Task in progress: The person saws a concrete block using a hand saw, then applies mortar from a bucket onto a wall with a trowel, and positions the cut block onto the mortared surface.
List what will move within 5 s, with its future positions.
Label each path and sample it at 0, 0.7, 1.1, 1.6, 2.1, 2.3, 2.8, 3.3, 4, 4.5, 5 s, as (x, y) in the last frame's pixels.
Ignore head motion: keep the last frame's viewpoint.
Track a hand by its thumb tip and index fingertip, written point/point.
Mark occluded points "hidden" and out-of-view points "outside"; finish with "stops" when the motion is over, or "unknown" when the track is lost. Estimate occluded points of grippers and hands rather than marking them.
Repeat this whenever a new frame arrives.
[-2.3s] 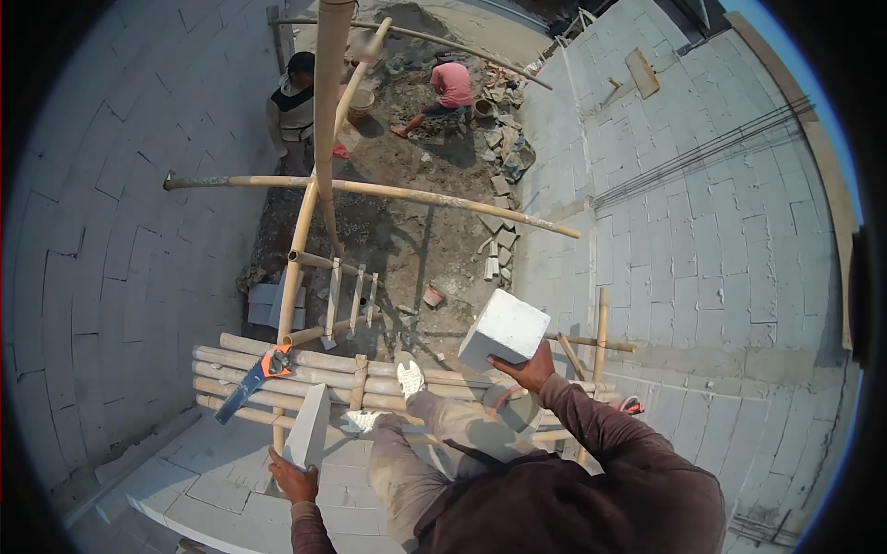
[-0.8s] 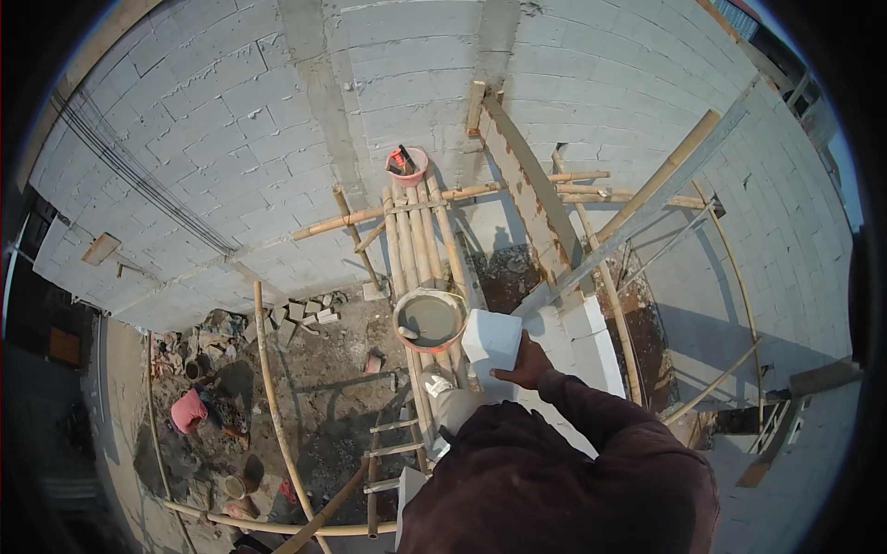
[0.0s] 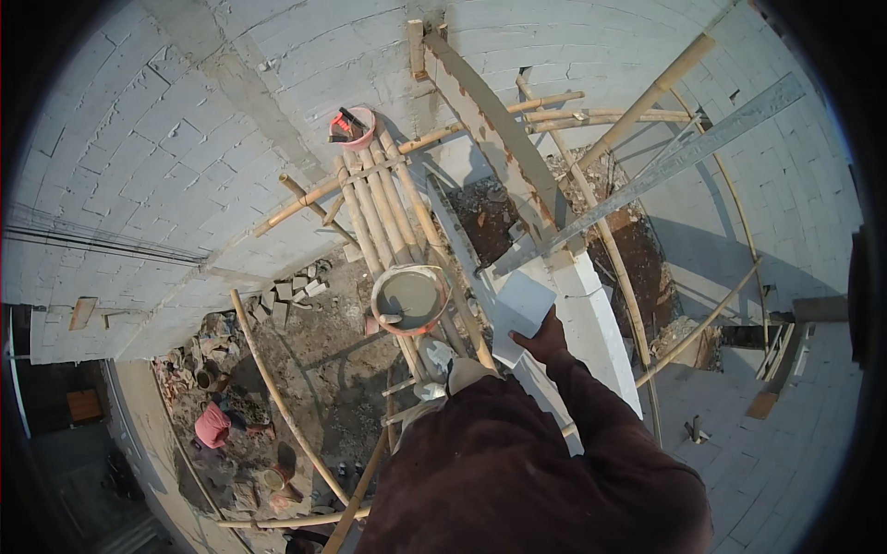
long white concrete block: (521, 313) (548, 356) (545, 376) (547, 356) (544, 357) (537, 373) (456, 442) (398, 447) (394, 444) (423, 441) (444, 432)
long white concrete block: (377, 459) (331, 432) (297, 379) (293, 260) (365, 166) (402, 155) (507, 251) (521, 420) (489, 411) (473, 395) (476, 398)
left hand: (380, 506)/(339, 503) (320, 461)/(276, 454) (274, 390)/(232, 369) (262, 266)/(231, 229) (329, 154)/(309, 125) (368, 158)/(378, 118) (457, 227)/(500, 209) (517, 392)/(544, 387) (492, 368)/(495, 355) (489, 344)/(485, 340) (467, 362)/(488, 353)
right hand: (512, 338)/(538, 306) (534, 379)/(564, 354) (529, 391)/(562, 375) (529, 368)/(554, 360) (524, 357)/(545, 357) (513, 367)/(531, 377) (446, 425)/(452, 459) (397, 427)/(400, 446) (387, 425)/(388, 436) (414, 430)/(414, 439) (436, 419)/(438, 428)

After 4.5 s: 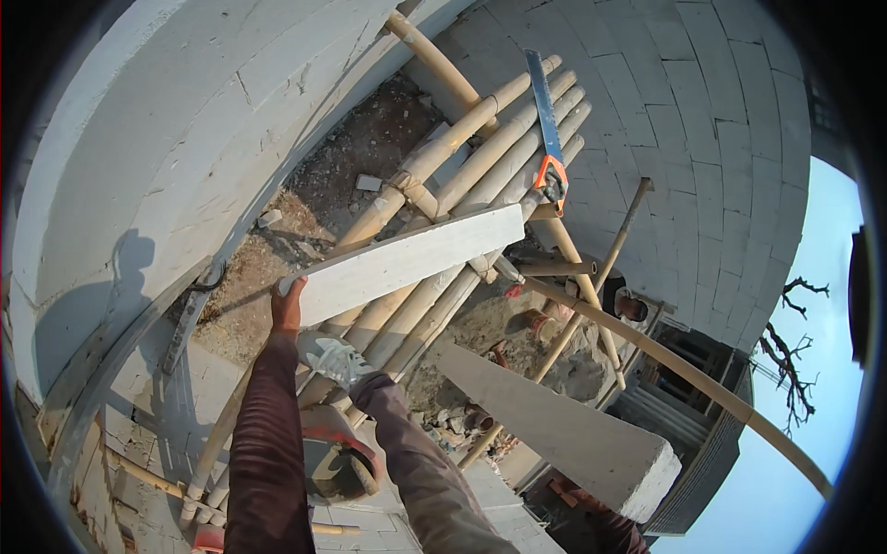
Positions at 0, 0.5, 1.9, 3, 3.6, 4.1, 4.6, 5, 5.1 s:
long white concrete block: (561, 429) (556, 447) (211, 539) (261, 423) (238, 454) (226, 491) (239, 489) (236, 484) (235, 483)
hand saw with orange handle: (547, 132) (547, 132) (547, 132) (546, 139) (541, 309) (467, 395) (426, 352) (415, 315) (418, 329)
left hand: (299, 277)/(295, 277) (368, 382)/(324, 334) outside (305, 524)/(216, 489) outside/(204, 525) outside/(182, 541) outside/(201, 536) outside/(209, 541) outside/(211, 544)
right hand: (555, 478)/(562, 450) (541, 487)/(550, 458) outside/(290, 520) (521, 182)/(530, 185) (509, 408)/(512, 414) (486, 452)/(494, 449) (484, 394)/(489, 386) (489, 326)/(489, 315) (488, 323)/(488, 314)

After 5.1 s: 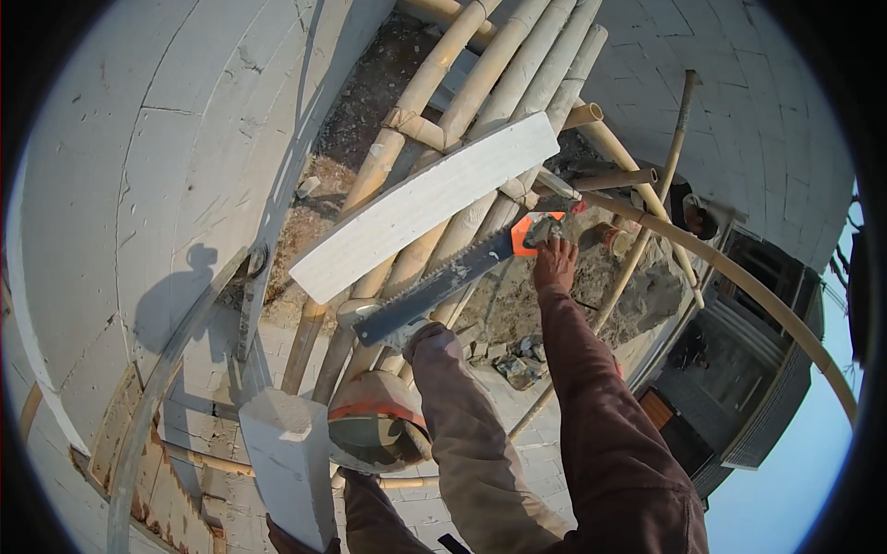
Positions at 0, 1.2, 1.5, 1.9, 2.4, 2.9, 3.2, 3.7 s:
long white concrete block: (290, 464) (294, 527) outside outside outside outside outside outside
hand saw with orange handle: (457, 276) (392, 270) stops
left hand: (338, 541)/(271, 524) outside outside outside outside outside outside outside
right hand: (540, 254)/(540, 244) (464, 384)/(473, 350) outside outside outside outside outside outside

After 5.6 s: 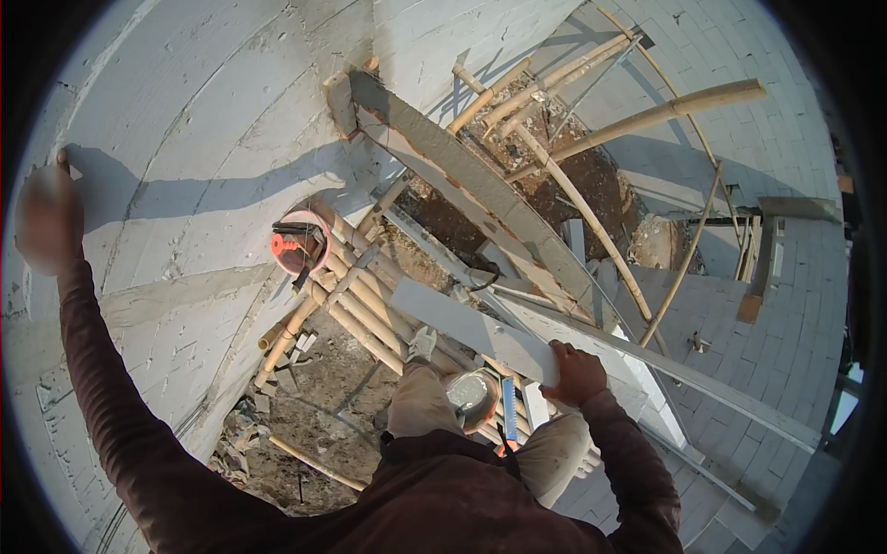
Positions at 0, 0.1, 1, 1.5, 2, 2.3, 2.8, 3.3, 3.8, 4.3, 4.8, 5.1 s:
long white concrete block: (475, 332) (469, 337) (498, 304) (529, 221) (518, 109) (491, 115) (495, 63) (424, 105) (406, 114) stops
right hand: (542, 392)/(557, 345) (538, 388)/(550, 343) (523, 336)/(513, 286) (520, 243)/(512, 224) (505, 132)/(456, 134) (503, 166)/(546, 46) (549, 149)/(582, 113) (474, 157)/(492, 123) (451, 166)/(468, 132) stops

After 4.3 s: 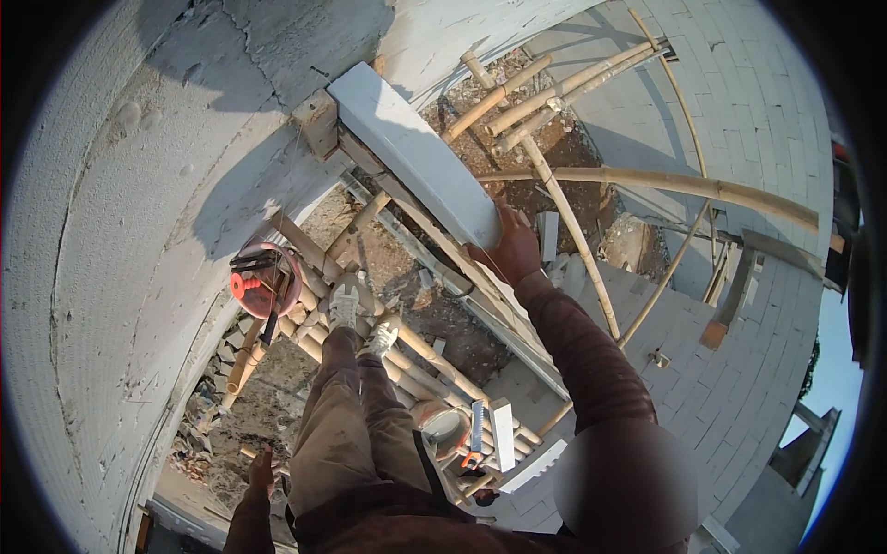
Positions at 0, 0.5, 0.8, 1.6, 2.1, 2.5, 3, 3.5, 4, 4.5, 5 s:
long white concrete block: (414, 157) (413, 158) (408, 155) (409, 157) (435, 204) (444, 203) (457, 207) (467, 210) (474, 206) (487, 225) (485, 227)
left hand: (266, 446)/(273, 453) (262, 431)/(264, 433) (264, 407)/(262, 407) (360, 150)/(353, 156) (365, 125)/(359, 133) (381, 123)/(373, 130) (382, 112)/(365, 121) (409, 167)/(447, 109) (409, 158)/(443, 93) (395, 153)/(433, 99) (422, 143)/(434, 102)
right hand: (470, 249)/(497, 201) (467, 250)/(495, 201) (467, 248)/(492, 199) (464, 245)/(480, 201) (581, 242)/(567, 222) (499, 367)/(536, 347) (508, 302)/(547, 283) (516, 306)/(555, 287) (522, 300)/(558, 283) (515, 300)/(554, 286) (527, 313)/(568, 300)

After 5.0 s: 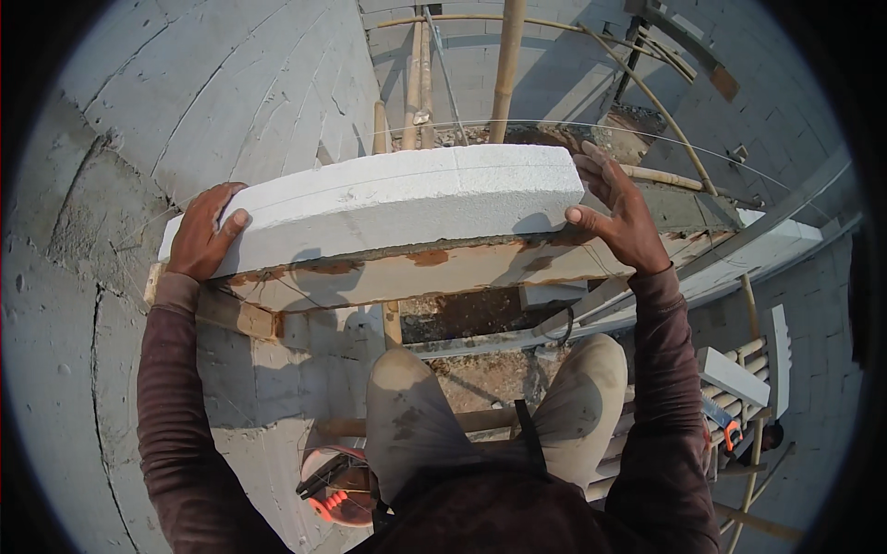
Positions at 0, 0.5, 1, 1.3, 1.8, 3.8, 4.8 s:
long white concrete block: (381, 201) (352, 208) (363, 207) (351, 186) (382, 179) (373, 230) (349, 258)
left hand: (246, 217)/(237, 189) (251, 207)/(239, 189) (258, 203)/(245, 185) (260, 185)/(243, 163) (257, 196)/(262, 182) (300, 188)/(283, 230) (309, 214)/(273, 282)
right hand: (565, 214)/(581, 151) (579, 182)/(592, 150) (573, 199)/(590, 173) (504, 338)/(507, 303) (265, 487)/(244, 464) (673, 514)/(682, 500) (700, 527)/(695, 526)

